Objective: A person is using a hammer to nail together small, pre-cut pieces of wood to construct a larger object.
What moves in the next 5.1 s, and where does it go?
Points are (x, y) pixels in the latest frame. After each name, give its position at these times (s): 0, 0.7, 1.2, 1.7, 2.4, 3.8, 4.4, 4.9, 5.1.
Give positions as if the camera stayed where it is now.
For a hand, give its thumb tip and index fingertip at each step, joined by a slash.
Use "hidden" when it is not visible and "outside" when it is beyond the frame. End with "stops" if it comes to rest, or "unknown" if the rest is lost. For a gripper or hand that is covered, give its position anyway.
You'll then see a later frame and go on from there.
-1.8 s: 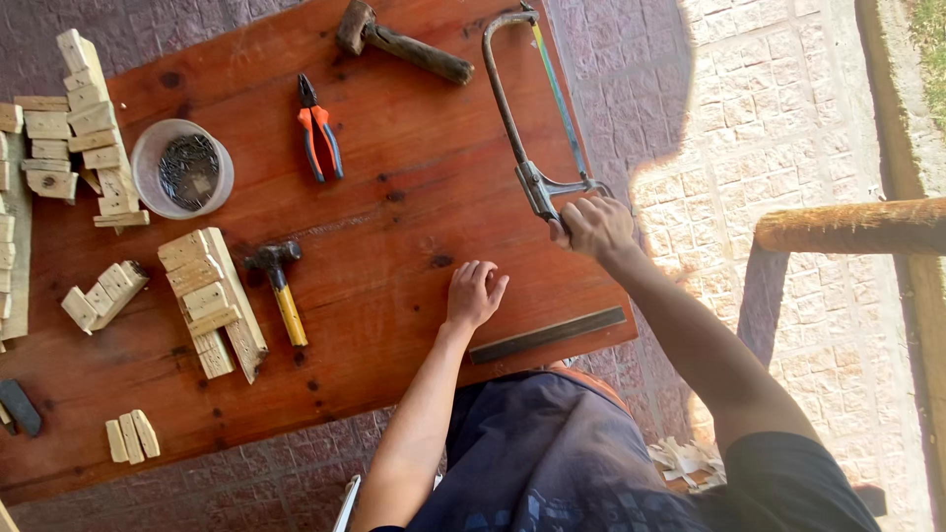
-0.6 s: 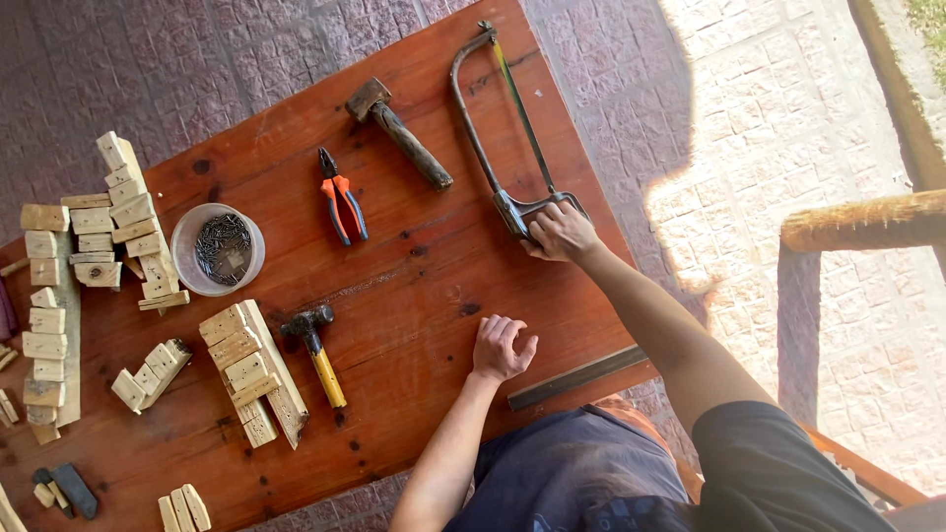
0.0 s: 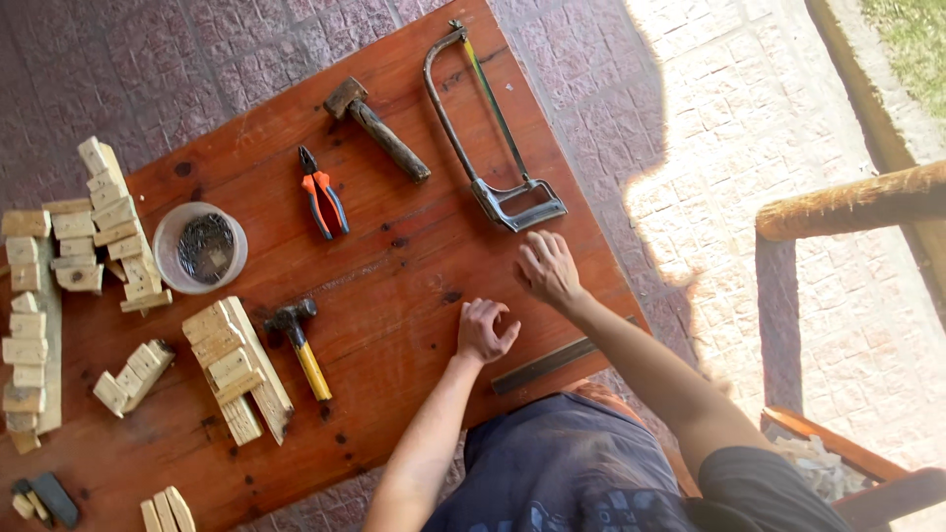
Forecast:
left hand: (521, 322)/(509, 312) (489, 411)/(479, 405) (397, 499)/(393, 492) outside (259, 497)/(255, 493) (212, 434)/(195, 418) (229, 437)/(204, 415) (214, 465)/(209, 452) (195, 489)/(196, 482)
right hand: (513, 265)/(523, 253) (537, 367)/(546, 363) (440, 411)/(452, 402) (379, 439)/(395, 430) (310, 406)/(320, 397) (255, 426)/(272, 396) (261, 433)/(273, 402) (247, 441)/(259, 415) (228, 454)/(233, 435)

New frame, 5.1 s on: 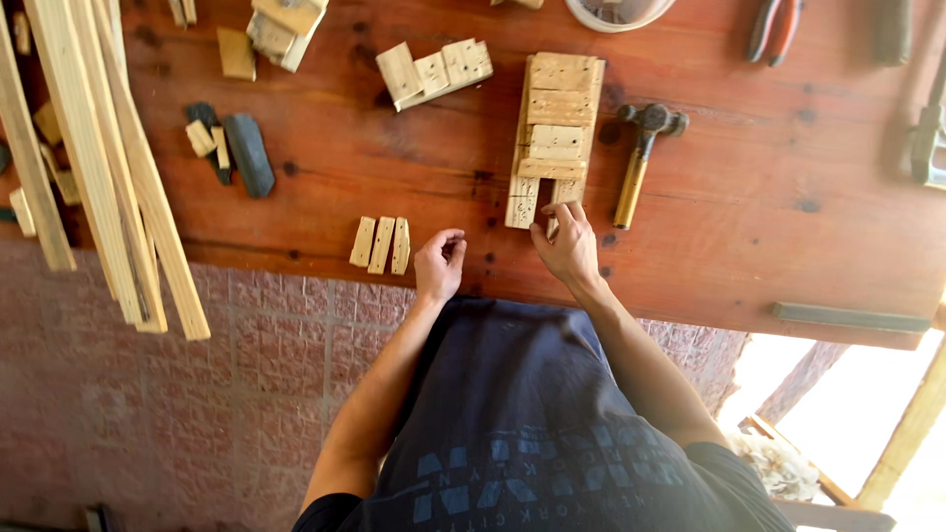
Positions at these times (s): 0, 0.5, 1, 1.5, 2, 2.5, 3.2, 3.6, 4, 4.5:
small wooden slat with holes: (362, 241) (362, 241) (362, 241) (357, 244) (394, 208) (486, 195) (538, 224) (537, 210) (558, 198) (542, 211)
left hand: (465, 242)/(465, 235) (406, 266)/(401, 259) (367, 290)/(364, 285) (352, 275)/(340, 267) (374, 230)/(365, 219) (469, 212)/(455, 197) (529, 240)/(535, 216) (522, 217)/(516, 196) (532, 198)/(532, 183) (523, 213)/(521, 202)
right hand: (533, 230)/(545, 214) (449, 250)/(450, 232) (394, 261)/(388, 246) (372, 236)/(355, 217) (408, 209)/(397, 182) (514, 217)/(515, 207) (555, 217)/(560, 202) (566, 206)/(567, 198) (589, 205)/(590, 191) (569, 215)/(574, 201)

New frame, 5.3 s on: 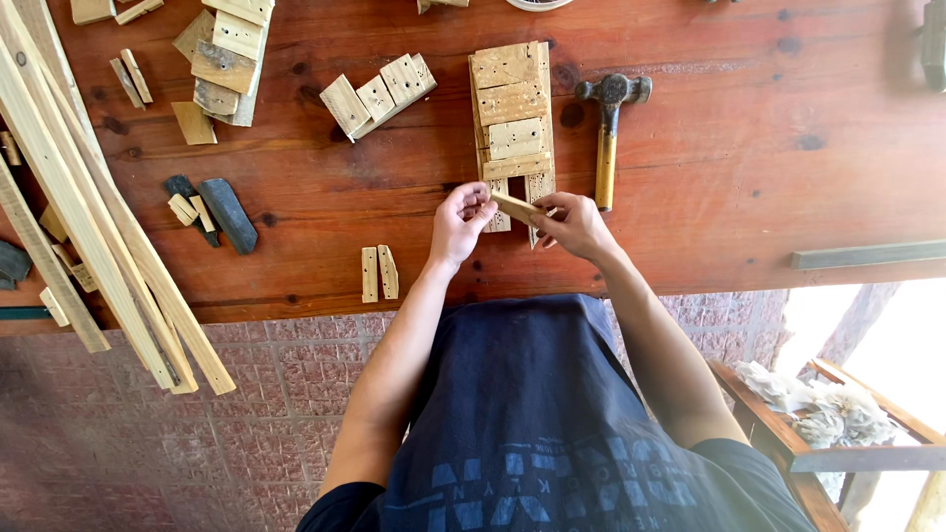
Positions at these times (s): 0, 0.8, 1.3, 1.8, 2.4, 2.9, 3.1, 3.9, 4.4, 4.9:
small wooden slat with holes: (516, 208) (519, 185) stops
left hand: (498, 202)/(485, 186) (495, 204)/(491, 189) (496, 191)/(496, 192) (491, 184)/(489, 172) (545, 67)/(530, 30) (550, 44)/outside (551, 48)/outside (517, 217)/(517, 211) (538, 222)/(538, 197) (537, 224)/(537, 196)
right hand: (535, 220)/(534, 208) (545, 197)/(549, 179) (542, 183)/(546, 177) (559, 180)/(560, 172) (550, 95)/(551, 84) outside (552, 6)/(549, 10) (576, 158)/(575, 150) (551, 185)/(548, 182) (543, 189)/(541, 187)

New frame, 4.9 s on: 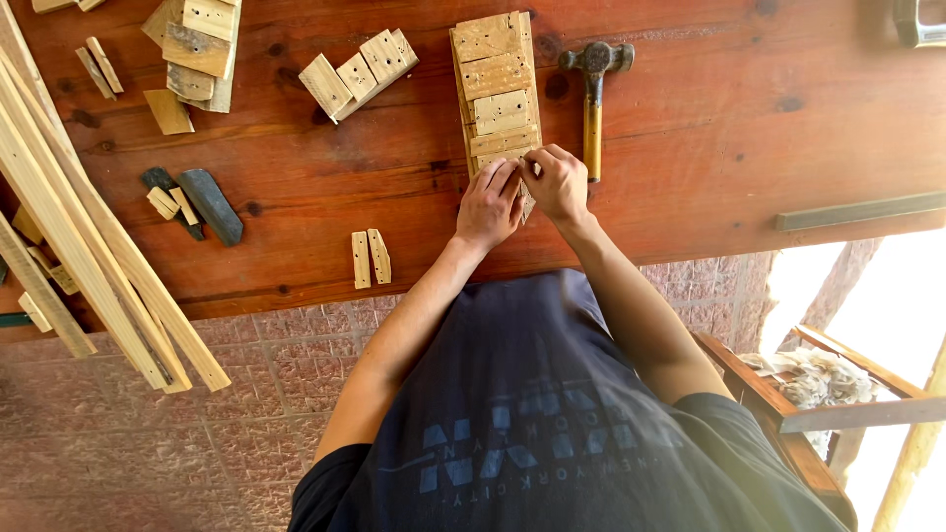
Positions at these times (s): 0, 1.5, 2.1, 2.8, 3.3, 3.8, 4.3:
yellow-handled ball-peen hammer: (594, 105) (594, 148) (555, 189) (555, 188) (559, 184) (561, 181) (570, 177)
left hand: (522, 198)/(520, 169) (522, 160)/(524, 158) (523, 160)/(524, 159) (523, 158)/(524, 159) (514, 180)/(511, 170) (507, 181)/(509, 169) (506, 179)/(510, 167)
right hand: (526, 162)/(525, 159) (577, 181)/(586, 184) (553, 217)/(562, 220) (553, 221)/(563, 221) (555, 218)/(565, 218) (556, 215)/(567, 213) (559, 211)/(566, 214)

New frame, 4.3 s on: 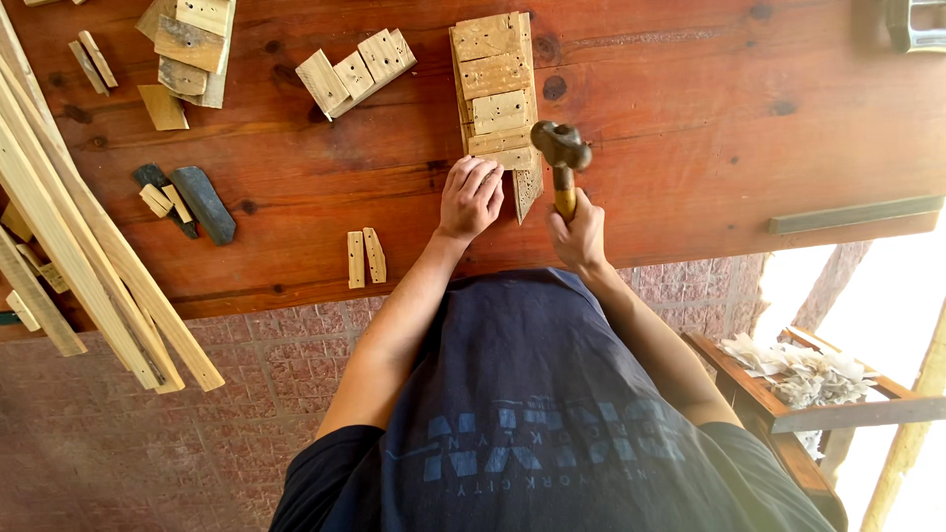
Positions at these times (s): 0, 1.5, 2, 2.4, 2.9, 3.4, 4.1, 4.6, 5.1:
yellow-handled ball-peen hammer: (563, 177) (570, 133) stops
left hand: (499, 179)/(503, 167) (513, 70)/(503, 37) (488, 0)/outside (491, 7)/outside (462, 107)/(447, 88) (499, 175)/(455, 142) (495, 178)/(463, 145) (494, 181)/(465, 148) (490, 173)/(461, 147)
right hand: (552, 212)/(559, 214) (565, 137)/(580, 122) outside outside (536, 40)/(534, 30) (511, 167)/(515, 160) (501, 163)/(499, 161) (497, 173)/(494, 171) (487, 174)/(486, 175)

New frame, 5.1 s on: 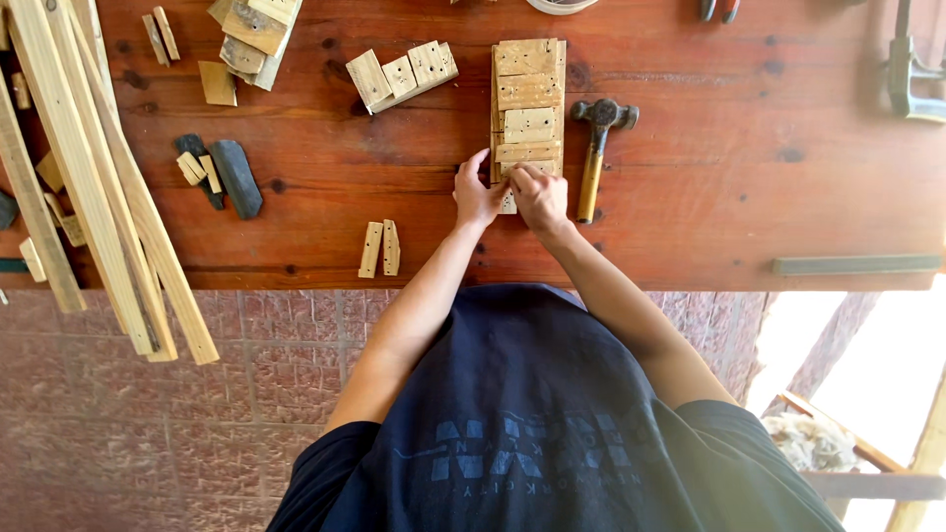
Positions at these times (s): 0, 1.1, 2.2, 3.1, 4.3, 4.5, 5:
yellow-handled ball-peen hammer: (596, 154) (592, 157) (548, 204) (541, 203) (538, 203) (553, 197) (543, 201)
right hand: (510, 176)/(509, 177) (584, 178)/(617, 160) (526, 225)/(531, 225) (516, 222)/(523, 225) (527, 216)/(542, 222) stops

